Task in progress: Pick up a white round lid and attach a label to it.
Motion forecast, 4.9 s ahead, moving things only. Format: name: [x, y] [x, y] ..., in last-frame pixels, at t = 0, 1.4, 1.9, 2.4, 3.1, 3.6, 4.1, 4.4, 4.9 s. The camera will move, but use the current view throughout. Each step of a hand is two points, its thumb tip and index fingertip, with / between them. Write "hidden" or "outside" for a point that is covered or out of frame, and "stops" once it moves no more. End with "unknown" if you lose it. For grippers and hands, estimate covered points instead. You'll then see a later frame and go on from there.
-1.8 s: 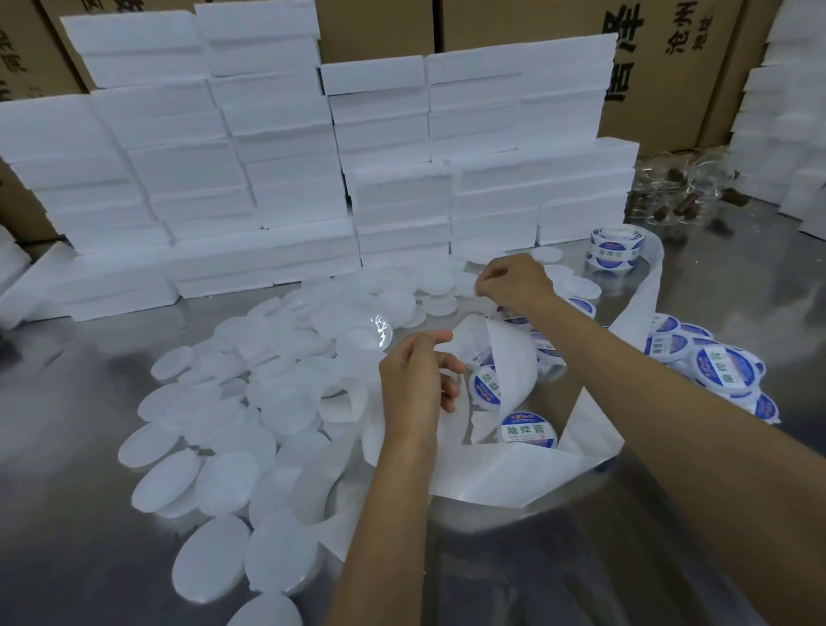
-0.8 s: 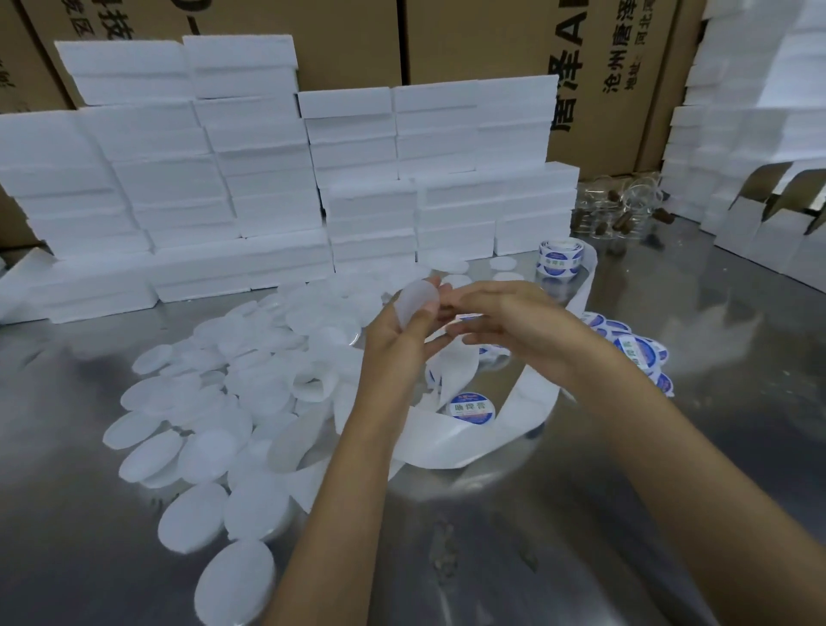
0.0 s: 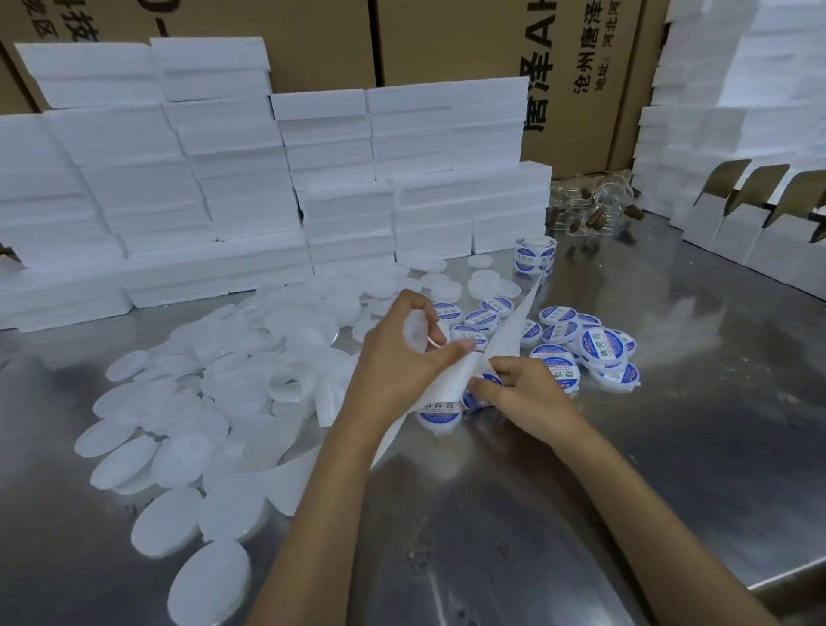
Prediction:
white round lid: [416, 329] [420, 357] [395, 335] [423, 324] [430, 321] [419, 315] [456, 332] [443, 322] [449, 325]
blue and white round label: hidden [489, 368] [469, 308] [423, 321] [430, 319] [419, 314] [456, 332] [443, 322] [449, 324]
white label backing strip: [465, 372] [440, 366] [441, 454] stops
left hand: [473, 336]/[435, 321] [432, 379]/[430, 361] [376, 300]/[423, 319] [402, 305]/[429, 301] [421, 318]/[440, 294] [416, 307]/[426, 289] [457, 337]/[454, 308] [435, 311]/[420, 317] [461, 330]/[446, 299]
right hand: [467, 383]/[471, 393] [493, 376]/[486, 358] [468, 315]/[466, 284] [425, 327]/[424, 300] [424, 322]/[429, 294] [404, 326]/[450, 325] [479, 294]/[479, 347] [445, 317]/[453, 360] [477, 300]/[451, 344]

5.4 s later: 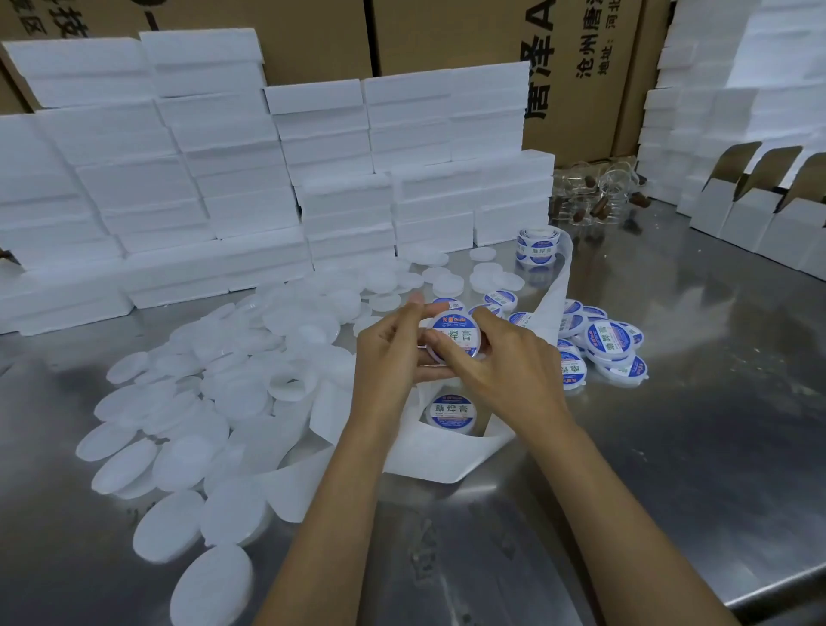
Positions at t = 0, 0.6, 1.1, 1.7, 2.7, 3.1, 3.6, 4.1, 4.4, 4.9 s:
white round lid: [453, 336] [436, 356] [466, 334] [586, 314] [620, 402] stops
white round lid: hidden hidden hidden hidden hidden [364, 305] [375, 312] [394, 312] [393, 302] [428, 344]
blue and white round label: [453, 334] [436, 356] [466, 334] [586, 313] [620, 399] stops
white label backing strip: [445, 454] [445, 454] [445, 454] [445, 454] [445, 454] [445, 454] [445, 454] [453, 407] [462, 373] [462, 361]
left hand: [419, 295]/[451, 307] [428, 311]/[440, 329] [468, 348]/[465, 304] [408, 321]/[403, 300] [362, 352]/[375, 345] [348, 353]/[361, 342] [379, 301]/[386, 278] [422, 305]/[414, 288] [441, 295]/[417, 277] [459, 343]/[451, 332]
right hand: [435, 331]/[472, 343] [441, 333]/[465, 381] [481, 317]/[494, 370] [599, 318]/[563, 343] [362, 334]/[366, 326] [379, 295]/[369, 300] [418, 304]/[410, 304] [486, 396]/[483, 393] [473, 379]/[475, 379] [466, 357]/[456, 326]

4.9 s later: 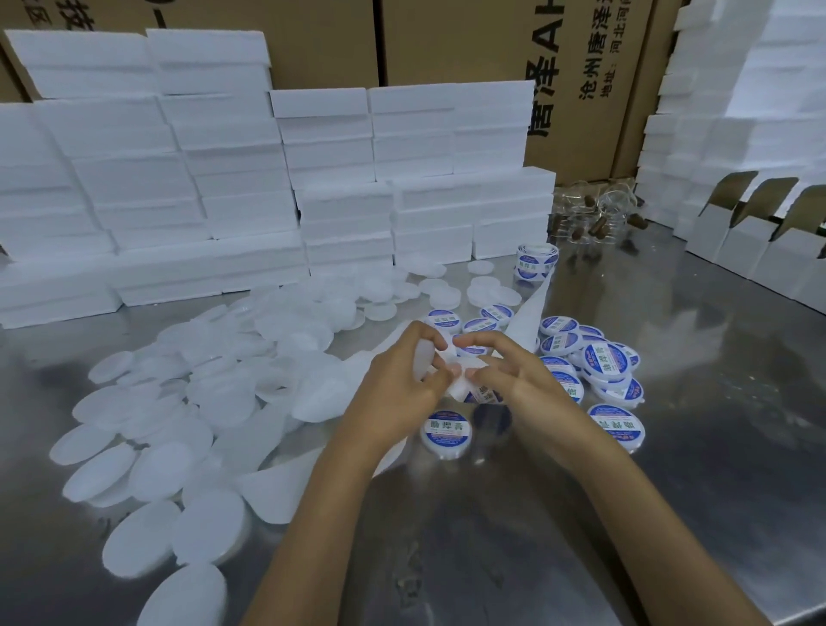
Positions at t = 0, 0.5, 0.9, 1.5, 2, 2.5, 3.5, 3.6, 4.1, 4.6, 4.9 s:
white round lid: [423, 358] [413, 365] [408, 367] [392, 363] [380, 343] [408, 335] [423, 333] [427, 335] [437, 347] [439, 344] [430, 349]
blue and white round label: hidden [470, 374] [465, 374] [477, 350] [455, 330] [409, 333] [422, 332] [427, 334] [437, 346] [438, 344] [430, 349]
white label backing strip: [458, 377] [436, 387] [433, 390] [443, 370] [429, 396] stops
left hand: [456, 358]/[447, 347] [449, 349]/[441, 350] [446, 353]/[439, 351] [421, 349]/[410, 350] [354, 290]/[396, 316] [349, 293]/[419, 306] [374, 299]/[427, 303] [379, 300]/[433, 302] [395, 305]/[454, 313] [432, 331]/[451, 315] [420, 319]/[423, 330]
right hand: [462, 373]/[453, 340] [465, 375]/[461, 356] [458, 372]/[450, 348] [476, 367]/[475, 351] [455, 333]/[456, 310] [402, 333]/[406, 306] [405, 331]/[456, 352] [409, 328]/[460, 372] [434, 325]/[469, 385] [462, 318]/[465, 381] [431, 342]/[463, 382]

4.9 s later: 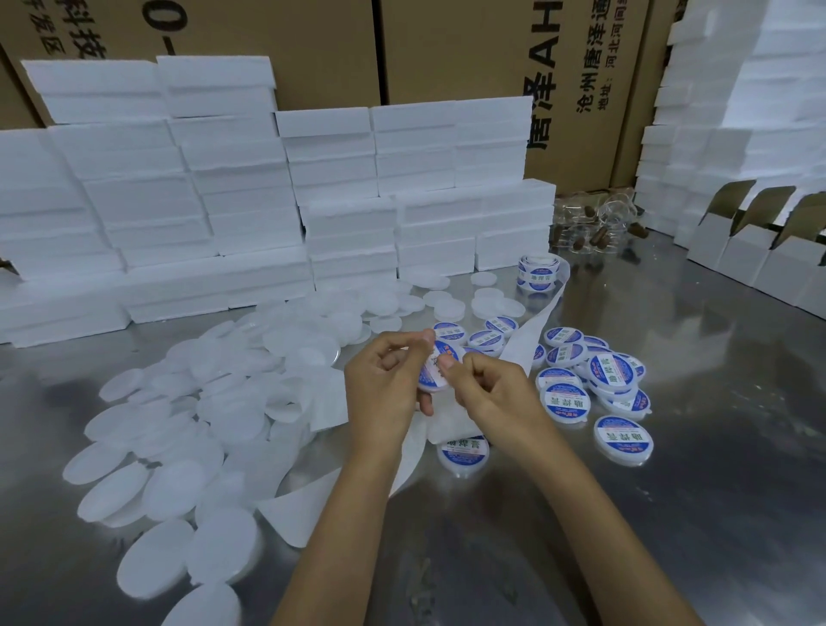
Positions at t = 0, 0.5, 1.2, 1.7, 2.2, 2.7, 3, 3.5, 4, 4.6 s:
white round lid: [438, 364] [568, 347] [552, 435] stops
white round lid: hidden hidden hidden hidden [408, 329] [417, 345] [430, 354] [418, 353] [411, 354] [421, 362]
blue and white round label: [438, 364] [568, 347] [552, 433] stops
white label backing strip: [452, 419] [452, 419] [452, 419] [452, 419] [452, 419] [464, 408] [473, 406] [452, 383] [440, 380] [441, 389]
left hand: [428, 335]/[430, 345] [393, 347]/[412, 339] [386, 356]/[395, 350] [383, 351]/[399, 348] [411, 307]/[400, 291] [444, 342]/[440, 316] [462, 362]/[455, 329] [452, 361]/[438, 325] [444, 354]/[433, 330] [454, 358]/[444, 335]
right hand: [439, 357]/[471, 396] [583, 340]/[584, 388] [457, 305]/[454, 299] [461, 302]/[450, 305] [432, 311]/[422, 315] [498, 408]/[481, 399] [487, 428]/[477, 404] [476, 381]/[472, 384] [477, 384]/[469, 376] [471, 380]/[457, 351]

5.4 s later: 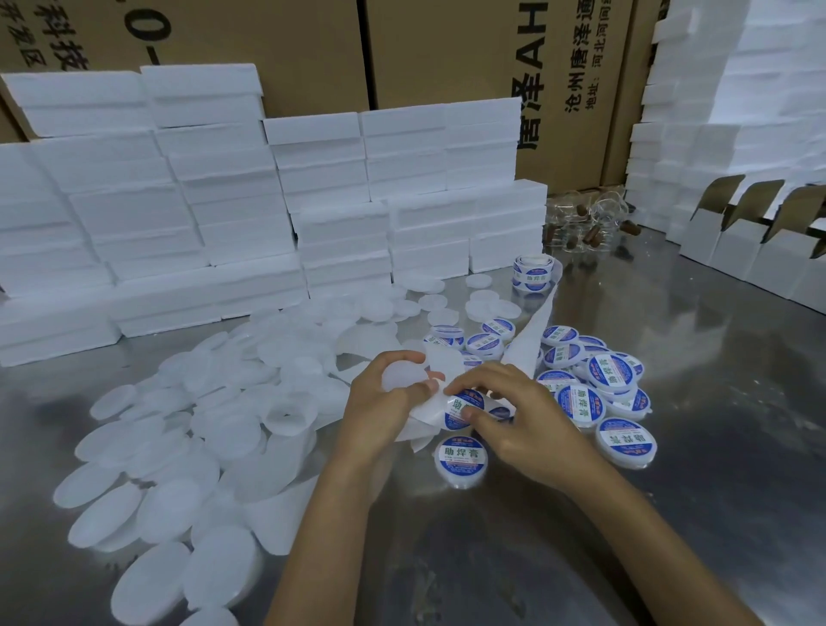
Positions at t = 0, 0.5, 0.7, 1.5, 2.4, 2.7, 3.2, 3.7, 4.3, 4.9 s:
white round lid: [404, 378] [383, 377] [380, 358] [401, 344] [409, 343] [418, 350] [434, 358] [559, 329] [611, 374] [611, 374]
blue and white round label: [463, 408] [503, 349] [448, 340] [403, 343] [409, 342] [418, 350] [434, 358] [559, 327] [611, 372] [611, 372]
white label backing strip: [436, 394] [442, 446] stops
left hand: [435, 385]/[426, 357] [417, 372]/[403, 355] [336, 313]/[391, 322] [379, 316]/[418, 316] [361, 318]/[417, 311] [369, 319]/[429, 318] [399, 324]/[451, 328] [395, 348]/[411, 342] [307, 333]/[323, 310] [285, 362]/[287, 356]
right hand: [463, 410]/[448, 392] [504, 358]/[519, 341] [450, 346]/[462, 321] [395, 343]/[415, 322] [387, 349]/[436, 354] [435, 322]/[439, 367] [440, 331]/[461, 393] [574, 336]/[532, 355] [483, 346]/[464, 372] [486, 339]/[465, 367]

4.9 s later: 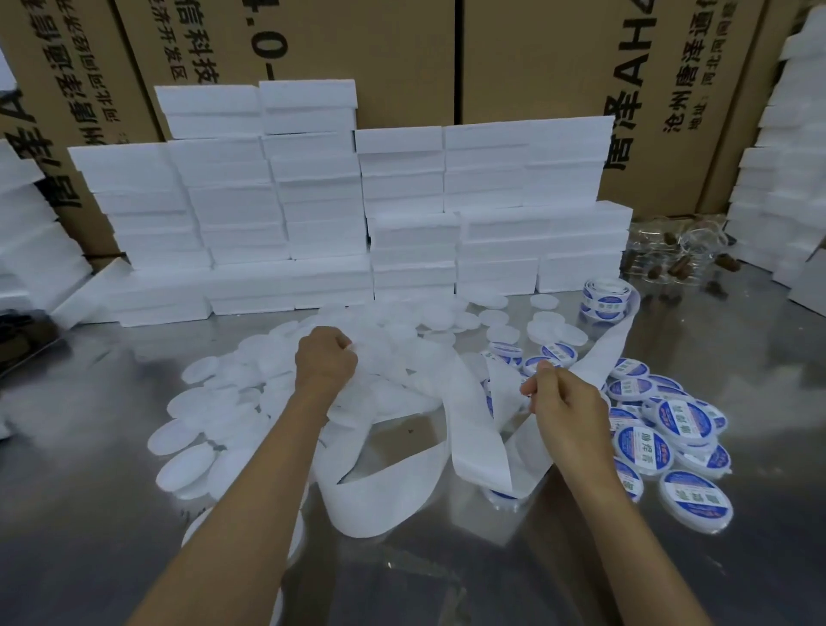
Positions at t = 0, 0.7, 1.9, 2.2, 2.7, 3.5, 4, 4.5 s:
white round lid: hidden [498, 357] [456, 379] [461, 385] [459, 391] [427, 364] [440, 356] [446, 356]
blue and white round label: hidden hidden [523, 428] [518, 418] [522, 419] [513, 347] [441, 353] [448, 354]
white label backing strip: [481, 449] [481, 449] [506, 408] [496, 414] [496, 425] [485, 479] stops
left hand: [347, 356]/[349, 351] [519, 362]/[524, 325] [486, 380]/[475, 362] [498, 396]/[479, 370] [492, 404]/[476, 375] [376, 321]/[429, 316] [390, 323]/[447, 323] [427, 321]/[462, 328]
right hand: [547, 363]/[521, 388] [516, 358]/[494, 381] [524, 425]/[512, 415] [515, 422]/[514, 385] [519, 415]/[518, 404] [510, 351]/[518, 323] [437, 356]/[444, 330] [440, 354]/[449, 329]

